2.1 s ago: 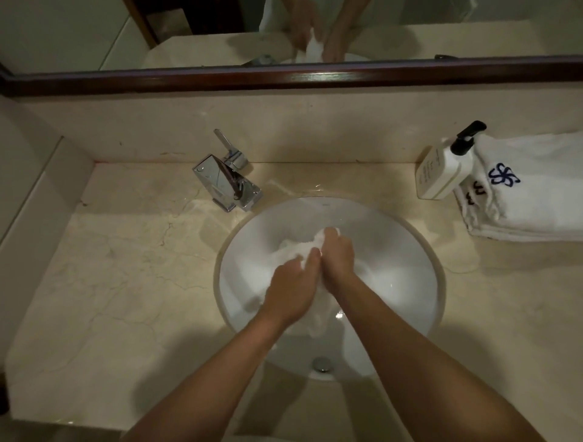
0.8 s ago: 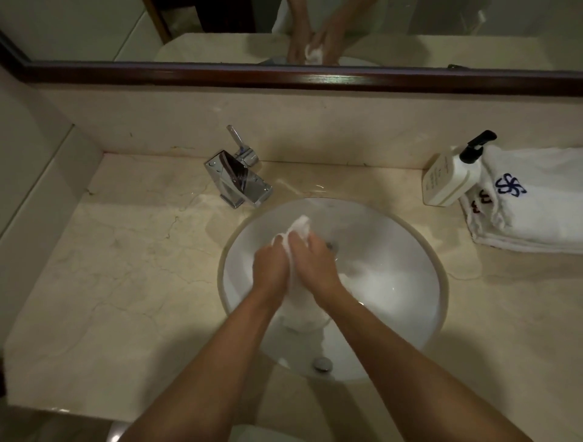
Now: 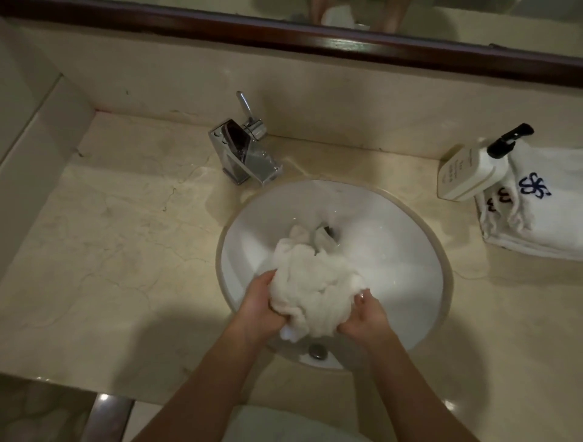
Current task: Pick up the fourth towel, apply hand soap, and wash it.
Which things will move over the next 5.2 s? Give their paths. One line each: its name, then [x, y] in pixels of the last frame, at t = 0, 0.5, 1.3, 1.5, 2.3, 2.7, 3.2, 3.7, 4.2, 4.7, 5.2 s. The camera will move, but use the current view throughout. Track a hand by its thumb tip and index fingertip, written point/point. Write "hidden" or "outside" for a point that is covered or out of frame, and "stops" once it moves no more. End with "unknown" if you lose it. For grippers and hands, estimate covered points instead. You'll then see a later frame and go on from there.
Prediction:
wet white towel: [312, 287] [315, 272] [310, 285] [314, 268] [301, 285] [307, 278] [310, 289] [315, 279] [311, 283] [318, 289] [296, 274]
left hand: [285, 272]/[299, 273] [315, 238]/[315, 246] [277, 249]/[294, 260] [316, 240]/[327, 255] [291, 214]/[303, 228] [296, 221]/[305, 240] [292, 261]/[314, 267] [321, 237]/[333, 245] [310, 244]/[326, 257] [306, 239]/[316, 260] [292, 216]/[305, 226]
right hand: [359, 282]/[337, 281] [333, 228]/[322, 232] [347, 262]/[321, 263] [337, 226]/[324, 237] [310, 223]/[299, 236] [332, 220]/[314, 230] [343, 252]/[310, 262] [341, 223]/[327, 231] [327, 227]/[314, 237] [347, 259]/[322, 263] [309, 242]/[298, 250]

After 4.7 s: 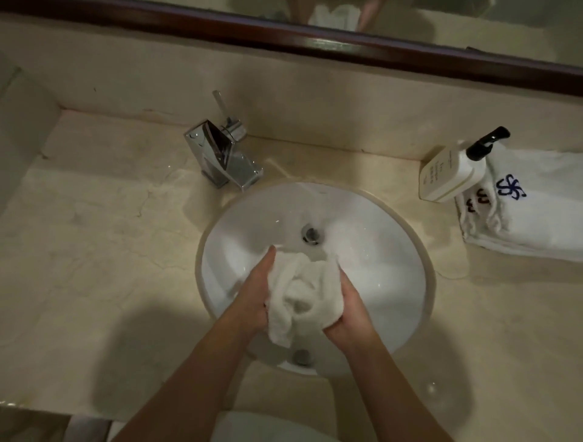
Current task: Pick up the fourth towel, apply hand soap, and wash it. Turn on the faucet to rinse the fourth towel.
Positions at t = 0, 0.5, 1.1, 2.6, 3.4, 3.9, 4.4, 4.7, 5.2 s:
wet white towel: [302, 294] [280, 280] [296, 278] [273, 289] [259, 246] [257, 233] [272, 248] [284, 267] [303, 277]
left hand: [289, 244]/[300, 265] [275, 220]/[288, 230] [285, 255]/[292, 255] [265, 205]/[287, 232] [256, 225]/[258, 211] [234, 222]/[238, 203] [244, 237]/[241, 228] [241, 252]/[250, 254] [247, 251]/[253, 259]
right hand: [331, 263]/[306, 267] [293, 246]/[281, 255] [315, 244]/[301, 250] [285, 206]/[286, 225] [246, 102]/[257, 134] [214, 84]/[239, 116] [288, 205]/[295, 214] [333, 295]/[329, 295] [383, 287]/[385, 278]

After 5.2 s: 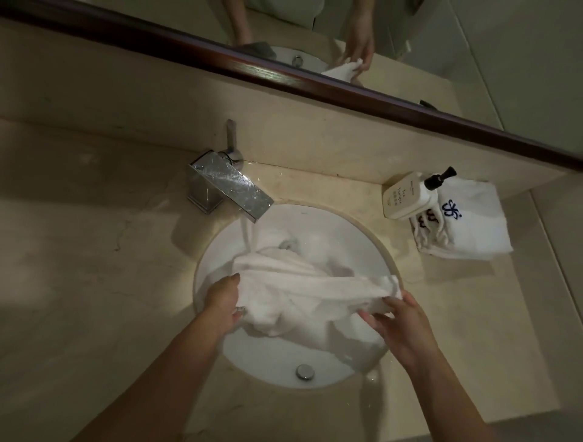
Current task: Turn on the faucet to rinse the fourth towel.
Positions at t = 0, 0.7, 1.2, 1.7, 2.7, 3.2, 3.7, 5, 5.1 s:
wet white towel: [301, 296] [285, 294] [270, 282] [272, 288] [272, 277] [262, 295] [266, 287] [265, 276] [266, 279]
left hand: [237, 276]/[242, 283] [254, 243]/[262, 254] [253, 234]/[258, 239] [250, 237]/[259, 242] [257, 246]/[248, 245] [246, 244]/[255, 249] [249, 230]/[259, 237] [251, 225]/[253, 232] [253, 231]/[252, 232]
right hand: [376, 299]/[375, 291] [329, 319]/[322, 313] [266, 250]/[266, 242] [268, 217]/[267, 228] [283, 247]/[278, 246] [234, 224]/[245, 230] [265, 234]/[259, 245] [264, 246]/[287, 263] [267, 239]/[283, 260]

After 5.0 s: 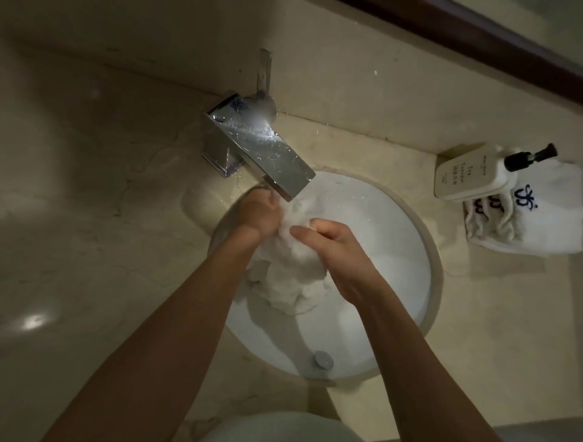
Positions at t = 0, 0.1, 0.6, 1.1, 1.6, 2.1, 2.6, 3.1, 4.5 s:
wet white towel: [290, 260] [290, 263] [287, 269] [288, 277] [281, 270] [294, 259] [287, 254] [283, 254] [283, 262]
left hand: [276, 195]/[277, 203] [279, 203]/[277, 202] [271, 204]/[276, 208] [282, 211]/[289, 224] [264, 238]/[276, 241] [286, 208]/[292, 215] [279, 237]/[274, 238] [272, 197]/[274, 211] [272, 222]/[289, 237]
right hand: [293, 227]/[319, 249] [296, 217]/[313, 244] [267, 189]/[274, 200] [302, 195]/[300, 202] [299, 242]/[287, 250] [302, 202]/[294, 218] [303, 218]/[292, 227] [293, 216]/[278, 225] [304, 243]/[294, 254]

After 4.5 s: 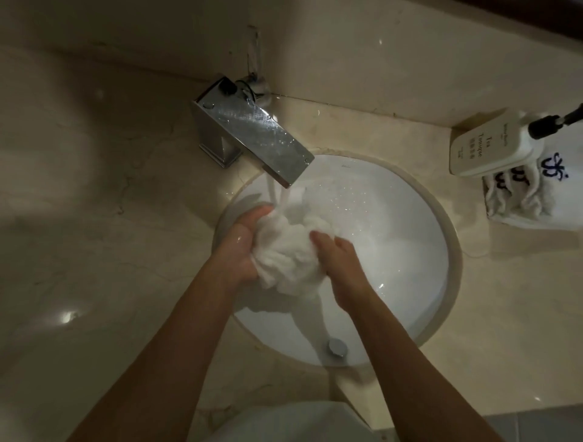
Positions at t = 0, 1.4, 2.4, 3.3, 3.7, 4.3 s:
wet white towel: [290, 251] [277, 254] [293, 234] [283, 254] [285, 260] [290, 249]
left hand: [276, 210]/[294, 226] [269, 185]/[279, 192] [277, 184]/[281, 193] [272, 187]/[280, 193] [268, 193]/[273, 202] [270, 225]/[283, 222]
right hand: [310, 230]/[301, 242] [262, 189]/[275, 209] [308, 212]/[295, 206] [279, 191]/[278, 210] [277, 182]/[279, 193] [319, 224]/[293, 226]

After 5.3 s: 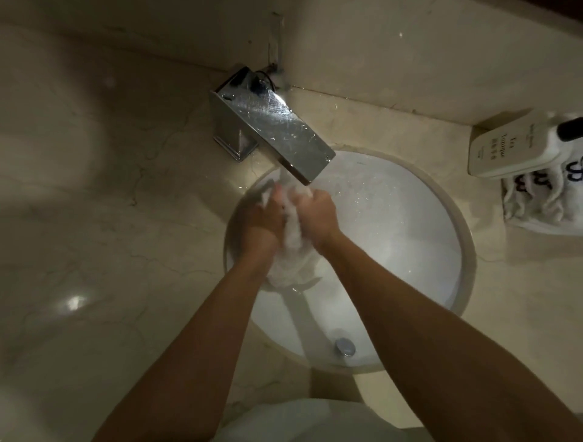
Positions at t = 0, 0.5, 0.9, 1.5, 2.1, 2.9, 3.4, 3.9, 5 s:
wet white towel: [292, 246] [296, 257] [291, 249] [295, 238] [287, 230] [314, 253] [346, 266] [359, 280] [305, 230]
left hand: [270, 188]/[279, 202] [279, 254]/[273, 231] [289, 249]/[272, 219] [290, 207]/[282, 201] [270, 229]/[267, 220] [280, 243]/[276, 237] [266, 247]/[280, 230] [246, 234]/[265, 258] unknown
right hand: [292, 192]/[288, 208] [315, 271]/[309, 251] [296, 253]/[295, 233] [299, 205]/[302, 205] [281, 223]/[285, 214] [354, 243]/[351, 213] [410, 236]/[426, 236] [467, 252]/[464, 264] [306, 163]/[298, 164]

